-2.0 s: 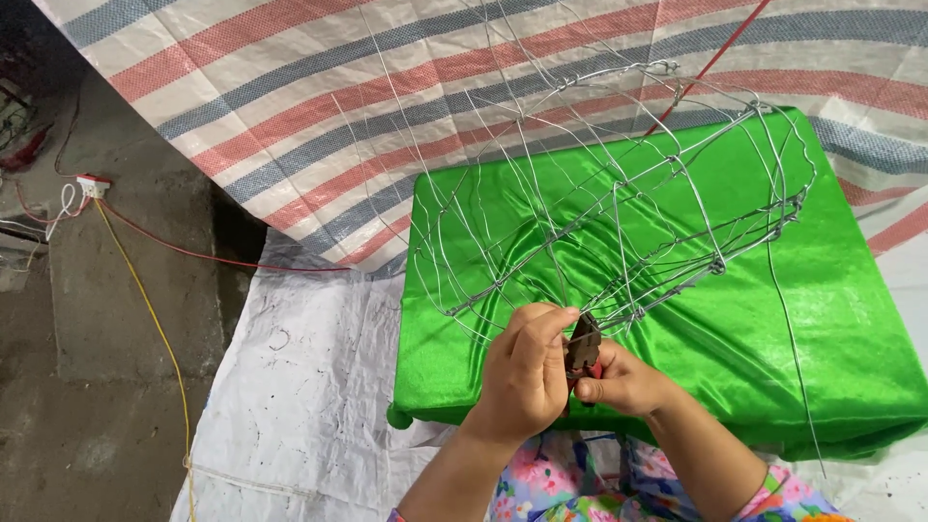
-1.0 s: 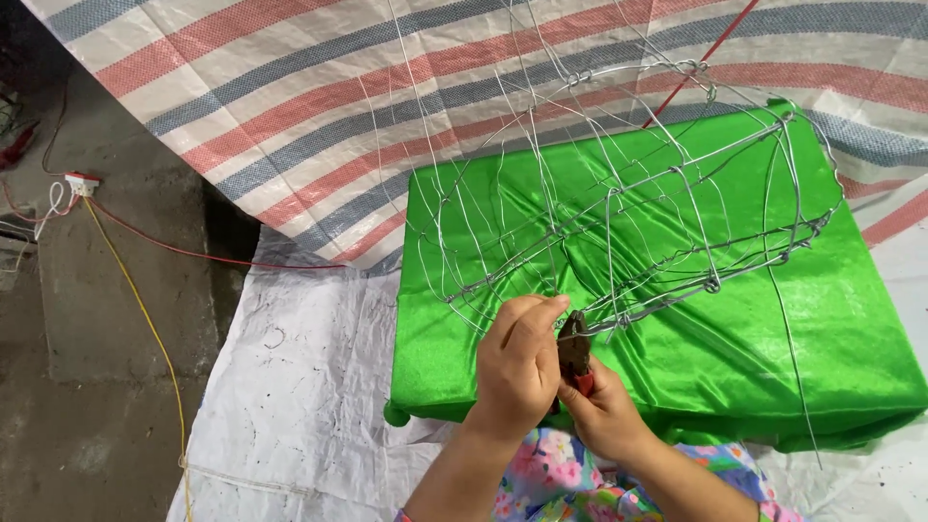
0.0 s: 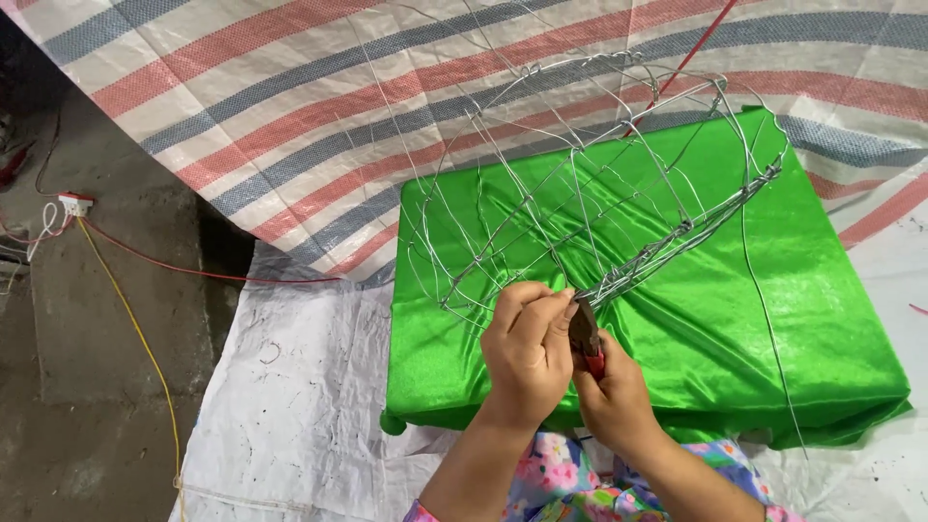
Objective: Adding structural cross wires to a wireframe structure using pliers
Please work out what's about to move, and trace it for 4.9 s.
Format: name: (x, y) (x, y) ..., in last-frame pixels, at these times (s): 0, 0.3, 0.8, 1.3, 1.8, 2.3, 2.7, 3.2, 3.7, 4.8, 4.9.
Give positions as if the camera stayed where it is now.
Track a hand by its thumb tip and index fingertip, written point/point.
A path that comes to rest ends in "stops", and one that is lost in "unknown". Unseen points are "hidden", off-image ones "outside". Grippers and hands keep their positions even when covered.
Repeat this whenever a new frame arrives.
silver wire basket frame: (594, 188) (598, 189) (604, 188) (604, 187) (610, 193) (614, 194) stops
red-handled pliers: (587, 345) (589, 349) (584, 360) (586, 350) (606, 335) (608, 358) (602, 364) (594, 370) (597, 373) (587, 372) (587, 372)
right hand: (579, 371)/(571, 350) (577, 371)/(567, 353) (567, 380)/(562, 375) (573, 377)/(565, 359) (599, 354)/(600, 328) (602, 390)/(588, 359) (596, 406)/(582, 381) (576, 415)/(563, 373) (584, 422)/(574, 366) (576, 421)/(564, 361) (574, 419)/(562, 355)

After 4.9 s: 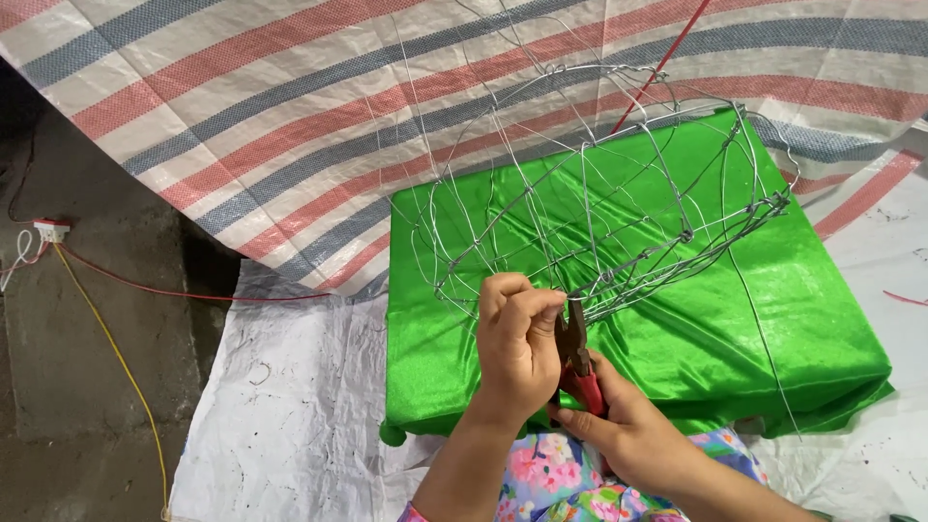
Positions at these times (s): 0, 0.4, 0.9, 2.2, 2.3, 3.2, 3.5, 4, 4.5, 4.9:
red-handled pliers: (577, 370) (577, 373) (585, 385) (626, 398) (626, 398) (602, 395) (591, 385) (586, 386) (581, 377) (582, 367)
left hand: (556, 300)/(559, 295) (558, 298)/(561, 293) (557, 301)/(563, 295) (553, 306)/(526, 264) (546, 302)/(536, 267) (559, 319)/(552, 314) (569, 318)/(550, 312) (561, 314)/(549, 313) (562, 316)/(550, 319) (559, 311)/(551, 306)
right hand: (567, 416)/(553, 354) (562, 423)/(546, 361) (580, 451)/(562, 375) (620, 464)/(597, 396) (621, 461)/(599, 390) (608, 454)/(583, 395) (580, 432)/(564, 388) (586, 425)/(561, 391) (576, 407)/(560, 391) (568, 393)/(562, 368)

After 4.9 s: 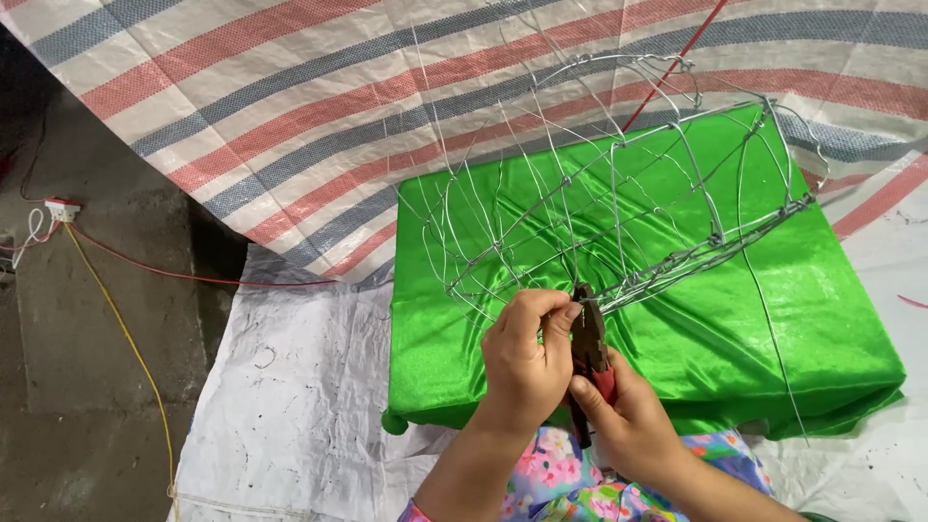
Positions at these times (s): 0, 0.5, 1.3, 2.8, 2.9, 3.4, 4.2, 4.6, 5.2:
silver wire basket frame: (612, 188) (612, 185) (623, 190) (645, 193) (647, 194) (643, 189) (647, 187) stops
red-handled pliers: (590, 362) (609, 345) (627, 378) (603, 389) (604, 390) (610, 388) stops
left hand: (570, 305)/(562, 300) (589, 300)/(590, 282) (583, 303)/(590, 286) (590, 308)/(600, 301) (593, 304)/(598, 302) (598, 305)/(600, 298) stops
right hand: (575, 389)/(570, 363) (593, 369)/(605, 329) (630, 410)/(604, 384) (604, 433)/(581, 382) (604, 431)/(577, 397) (614, 433)/(581, 399) (600, 431)/(581, 385) (607, 432)/(589, 377) (604, 430)/(589, 369)

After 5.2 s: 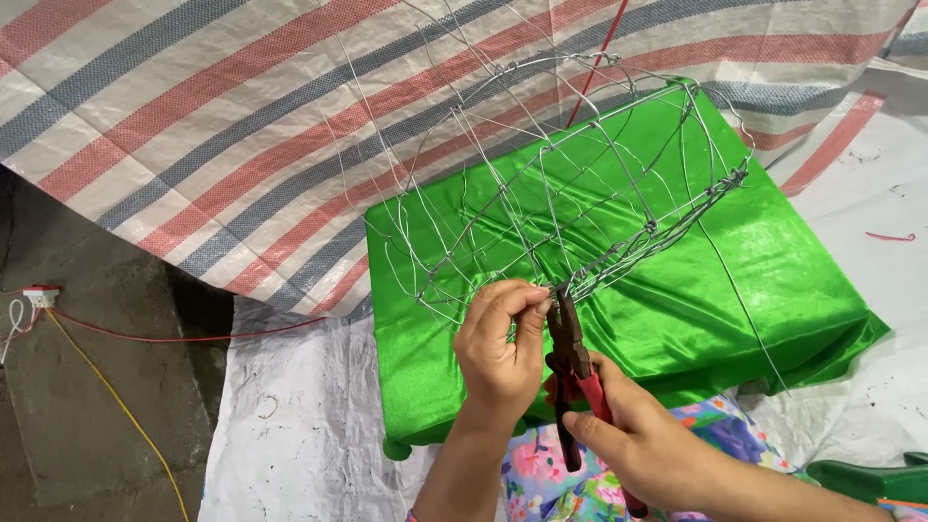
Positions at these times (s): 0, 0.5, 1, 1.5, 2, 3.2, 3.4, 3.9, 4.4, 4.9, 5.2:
silver wire basket frame: (566, 183) (563, 182) (558, 181) (564, 181) (567, 183) (572, 183) (576, 180) (577, 181) (579, 184) stops
red-handled pliers: (574, 373) (579, 374) (582, 385) (571, 376) (572, 380) (573, 380) (579, 380) (580, 380) (586, 380) (593, 384) (582, 384)
right hand: (574, 422)/(554, 364) (576, 422)/(557, 375) (596, 437)/(564, 393) (572, 428)/(557, 360) (575, 432)/(552, 374) (568, 427)/(549, 378) (576, 422)/(562, 378) (576, 419)/(559, 386) (573, 412)/(564, 389) (587, 424)/(577, 370) (580, 425)/(562, 377)

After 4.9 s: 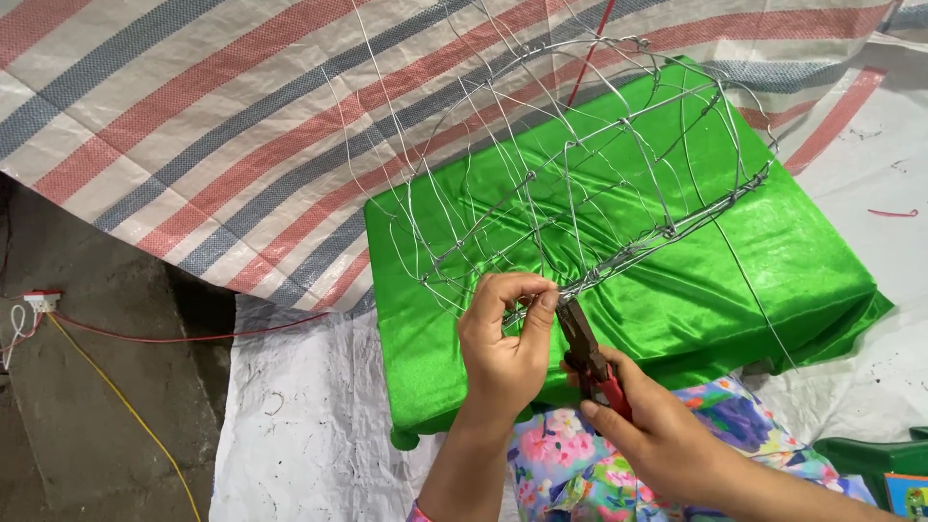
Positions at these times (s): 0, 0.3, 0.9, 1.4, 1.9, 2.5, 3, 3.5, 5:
silver wire basket frame: (580, 171) (578, 172) (579, 173) (560, 170) (555, 173) (541, 255) (557, 273) (572, 246) (555, 228)
red-handled pliers: (593, 371) (583, 372) (577, 374) (599, 375) (709, 342) (799, 280) (786, 254) (780, 261) (713, 263)
left hand: (553, 295)/(545, 288) (550, 299)/(541, 291) (553, 303)/(541, 299) (525, 292)/(517, 275) (536, 288)/(505, 258) (503, 411)/(510, 393) (553, 434)/(556, 429) (555, 432)/(556, 421) (469, 329)/(436, 312)
right hand: (588, 412)/(577, 358) (581, 413)/(562, 365) (571, 414)/(556, 374) (599, 417)/(580, 369) (704, 376)/(682, 330) (793, 293)/(764, 271) (771, 265)/(752, 255) (750, 292)/(734, 259) (699, 273)/(698, 268)

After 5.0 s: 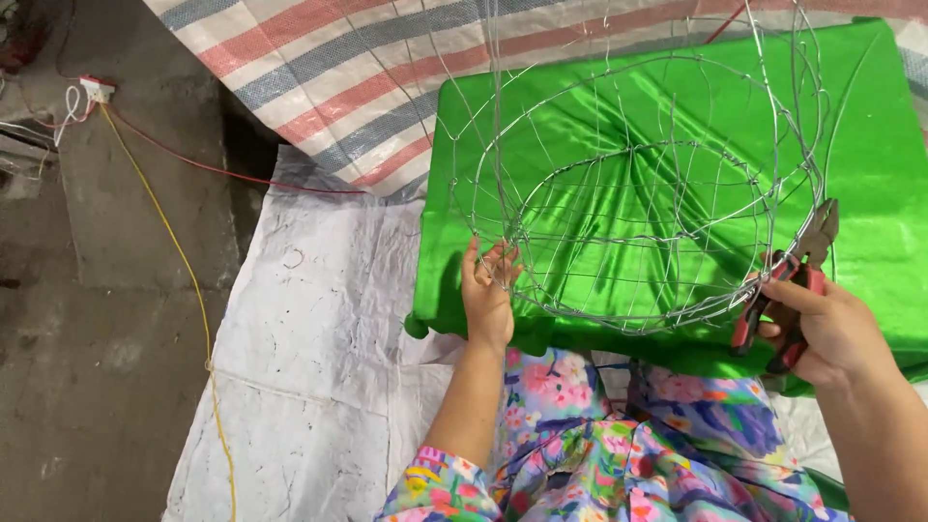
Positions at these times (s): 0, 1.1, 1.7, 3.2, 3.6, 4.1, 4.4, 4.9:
silver wire basket frame: (635, 188) (731, 68) (684, 75) (677, 133) (684, 124) (696, 127) stops
red-handled pliers: (795, 278) (899, 191) (830, 186) (908, 144) (873, 176) (858, 187) (854, 191) (874, 179)
left hand: (506, 265)/(476, 238) (583, 135)/(591, 135) (647, 177)/(633, 167) (749, 172)/(819, 110) (738, 185)/(748, 132) (780, 164)/(759, 133) (778, 159)/(742, 140) (779, 183)/(791, 117)
right hand: (773, 285)/(774, 279) (891, 169)/(882, 159) (833, 160)/(807, 157) (860, 187)/(903, 85) (840, 206)/(853, 130) (843, 210)/(849, 145) (842, 215)/(850, 154) (849, 212)/(871, 149)

